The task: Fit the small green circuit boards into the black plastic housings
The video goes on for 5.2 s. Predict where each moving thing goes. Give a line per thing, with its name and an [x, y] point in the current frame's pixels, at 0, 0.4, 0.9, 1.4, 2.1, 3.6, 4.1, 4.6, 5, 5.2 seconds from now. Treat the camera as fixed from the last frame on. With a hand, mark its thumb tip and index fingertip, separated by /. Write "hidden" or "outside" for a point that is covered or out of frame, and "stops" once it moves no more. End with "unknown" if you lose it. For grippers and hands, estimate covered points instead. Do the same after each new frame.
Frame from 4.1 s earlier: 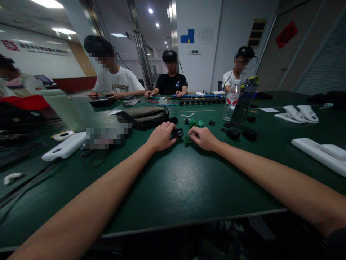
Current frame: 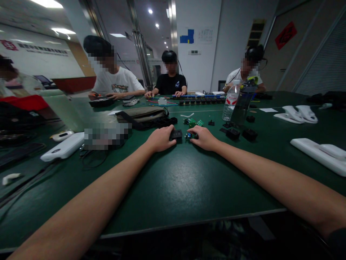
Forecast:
left hand: [175, 140]/[174, 133] [175, 141]/[176, 133] [175, 141]/[176, 134] [174, 142]/[176, 133] [175, 142]/[180, 133] stops

